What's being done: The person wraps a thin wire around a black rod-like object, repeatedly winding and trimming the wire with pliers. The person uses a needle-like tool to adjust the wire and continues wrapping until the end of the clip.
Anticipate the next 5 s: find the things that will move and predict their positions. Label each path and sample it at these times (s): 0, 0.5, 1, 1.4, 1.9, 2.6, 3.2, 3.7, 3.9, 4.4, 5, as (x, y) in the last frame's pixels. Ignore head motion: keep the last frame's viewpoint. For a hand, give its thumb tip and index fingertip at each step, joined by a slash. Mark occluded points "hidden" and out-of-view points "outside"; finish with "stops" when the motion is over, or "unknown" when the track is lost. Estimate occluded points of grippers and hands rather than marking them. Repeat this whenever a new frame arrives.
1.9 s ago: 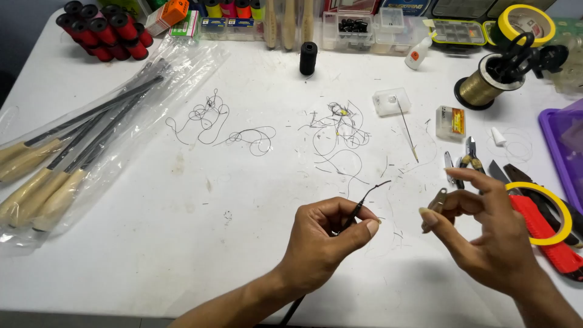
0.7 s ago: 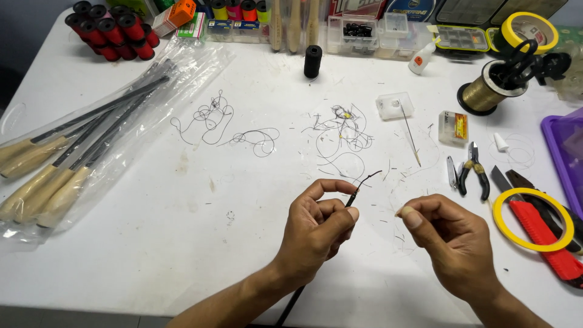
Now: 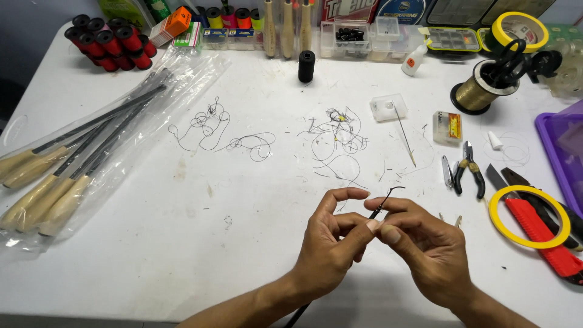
black rod with wooden handle: (373, 215) (376, 237) (405, 233) (420, 230) (383, 238) (389, 237) (390, 237) (386, 234) (386, 236) (370, 231) (367, 228)
thin clear wrapping wire: hidden hidden hidden (535, 144) hidden hidden hidden hidden hidden (391, 216) (388, 225)
left hand: (376, 224)/(366, 199) (372, 224)/(380, 220) (382, 234)/(387, 241) (398, 253)/(395, 250) (385, 251)/(394, 213) (383, 254)/(398, 221) (385, 255)/(398, 222) (379, 251)/(393, 216) (381, 252)/(383, 212) (370, 243)/(372, 229) (365, 238)/(358, 211)
right hand: (383, 233)/(381, 238) (422, 202)/(415, 203) (505, 158)/(497, 161) (555, 136)/(542, 141) (422, 216)/(414, 216) (436, 208)/(429, 209) (443, 207)/(434, 204) (430, 214)/(422, 215) (423, 217)/(414, 218) (413, 227)/(411, 221) (402, 234)/(409, 230)

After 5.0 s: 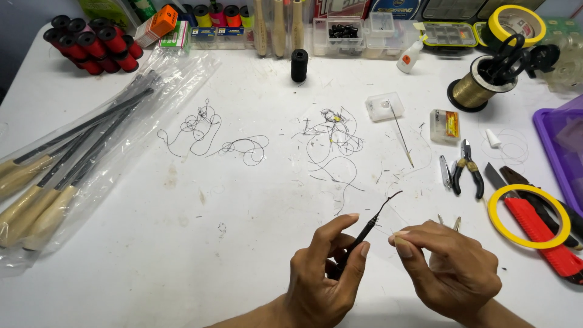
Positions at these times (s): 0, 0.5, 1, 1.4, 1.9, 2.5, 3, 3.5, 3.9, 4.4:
black rod with wooden handle: (363, 235) (362, 238) (362, 236) (361, 236) (367, 237) (370, 239) (372, 243) (365, 240) (362, 238) (354, 225)
thin clear wrapping wire: (384, 231) (384, 230) (383, 229) (384, 228) (390, 230) (391, 231) (384, 237) (375, 241) (371, 242) hidden
left hand: (361, 246)/(353, 218) (361, 246)/(363, 226) (363, 245)/(362, 220) (361, 245)/(363, 220) (364, 252)/(369, 226) (365, 256)/(371, 227) (367, 262)/(376, 233) (362, 257)/(368, 227) (363, 255)/(367, 226) (356, 241)/(360, 211)
right hand: (399, 241)/(406, 235) (399, 240)/(404, 234) (397, 241)/(403, 237) (398, 241)/(401, 236) (405, 239)/(408, 232) (405, 235)/(408, 230) (383, 244)/(385, 241) (370, 257)/(372, 256) (360, 267)/(368, 272) (403, 152)/(409, 143)

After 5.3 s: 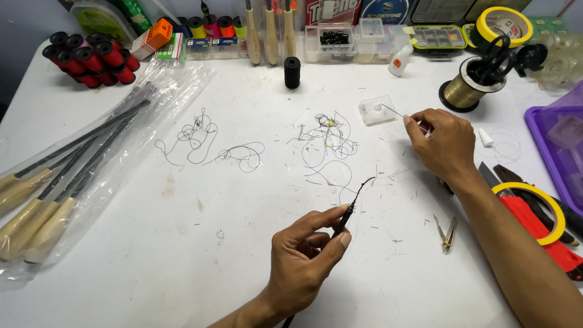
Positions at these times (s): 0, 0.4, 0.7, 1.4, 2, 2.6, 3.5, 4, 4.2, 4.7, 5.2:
black rod with wooden handle: (343, 222) (343, 223) (344, 223) (350, 231) (349, 233) (349, 233) (354, 232) (356, 231) (351, 226) (332, 231) (330, 223)
gold metal nail clipper: (446, 236) (446, 236) (446, 236) (446, 236) (446, 236) (446, 236) (446, 236) (446, 236) (446, 236) (443, 240) (422, 208)
long needle tool: (405, 118) (403, 117) (401, 117) (430, 211) (390, 237) (392, 237) (419, 149) (391, 128) (393, 137) (389, 132) (389, 132)
left hand: (346, 237)/(348, 209) (346, 238)/(348, 209) (346, 239)/(348, 210) (351, 246)/(353, 217) (350, 247)/(353, 219) (351, 248)/(353, 219) (354, 250)/(358, 219) (356, 246)/(366, 215) (347, 240)/(363, 211) (347, 236)/(375, 216) (350, 234)/(371, 201)
right hand: (409, 119)/(412, 125) (408, 119)/(410, 122) (406, 119)/(409, 121) (456, 227)/(462, 216) (415, 243)/(422, 238) (416, 243)/(423, 238) (432, 163)/(435, 168) (389, 128)/(396, 135) (390, 126)/(402, 134) (438, 222)/(452, 223) (441, 205)/(446, 218)

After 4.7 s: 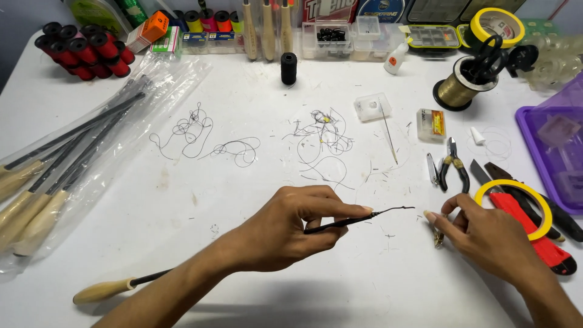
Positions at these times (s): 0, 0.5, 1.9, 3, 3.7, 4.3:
black rod with wooden handle: (328, 227) (327, 219) (315, 199) (312, 198) (312, 199) (315, 193)
gold metal nail clipper: (437, 234) (431, 209) (353, 146) (360, 161) (364, 167) (423, 174)
left hand: (343, 232)/(372, 212) (346, 230)/(367, 197) (340, 200)/(361, 176) (339, 200)/(360, 177) (339, 201)/(360, 178) (336, 194)/(339, 186)
right hand: (432, 220)/(446, 221) (435, 203)/(440, 216) (393, 200)/(391, 156) (397, 206)/(394, 162) (398, 204)/(397, 168) (422, 179)/(428, 186)

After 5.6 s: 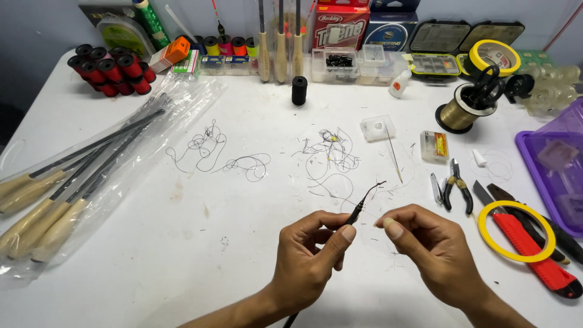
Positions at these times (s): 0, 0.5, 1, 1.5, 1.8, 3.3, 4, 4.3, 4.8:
black rod with wooden handle: (353, 218) (344, 227) (339, 225) (335, 224) (335, 224) (337, 226) stops
thin clear wrapping wire: (369, 216) (372, 226) (374, 227) (374, 226) (375, 228) (377, 228) stops
left hand: (351, 231)/(354, 226) (341, 242)/(347, 234) (336, 238)/(345, 226) (332, 238)/(332, 228) (331, 238)/(331, 228) (326, 237)/(343, 226) (327, 238)/(336, 232) (340, 253)/(340, 242) (330, 242)/(342, 225)
right hand: (391, 227)/(378, 229) (402, 237)/(398, 239) (410, 236)/(409, 240) (413, 236)/(412, 239) (419, 237)/(419, 239) (415, 236)/(415, 238) (419, 242)/(419, 243) (413, 241)/(412, 241) (409, 242)/(409, 240)

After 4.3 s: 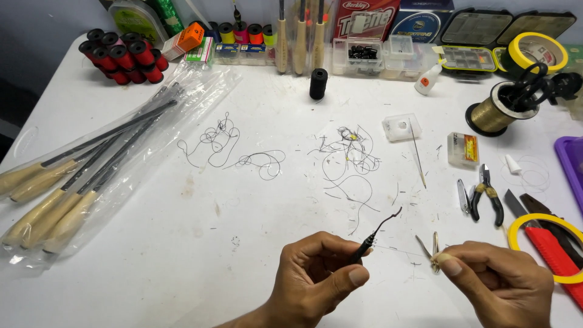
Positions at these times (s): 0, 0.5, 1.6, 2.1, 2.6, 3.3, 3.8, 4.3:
thin clear wrapping wire: (403, 251) (400, 248) (398, 248) (400, 251) (397, 250) (396, 252) (393, 256) (391, 252)
left hand: (363, 271)/(362, 258) (352, 258)/(365, 239) (353, 255)/(373, 239) (367, 270)/(364, 258) (359, 259)/(372, 245) (357, 254)/(370, 252) (360, 260)/(377, 267) (361, 251)/(375, 270)
right hand: (441, 259)/(439, 258) (436, 259)/(436, 257) (432, 258)/(430, 259) (432, 260)/(430, 260) (428, 260)/(424, 261) (428, 263)/(425, 263) (420, 264)/(417, 264) (418, 264)/(416, 263)

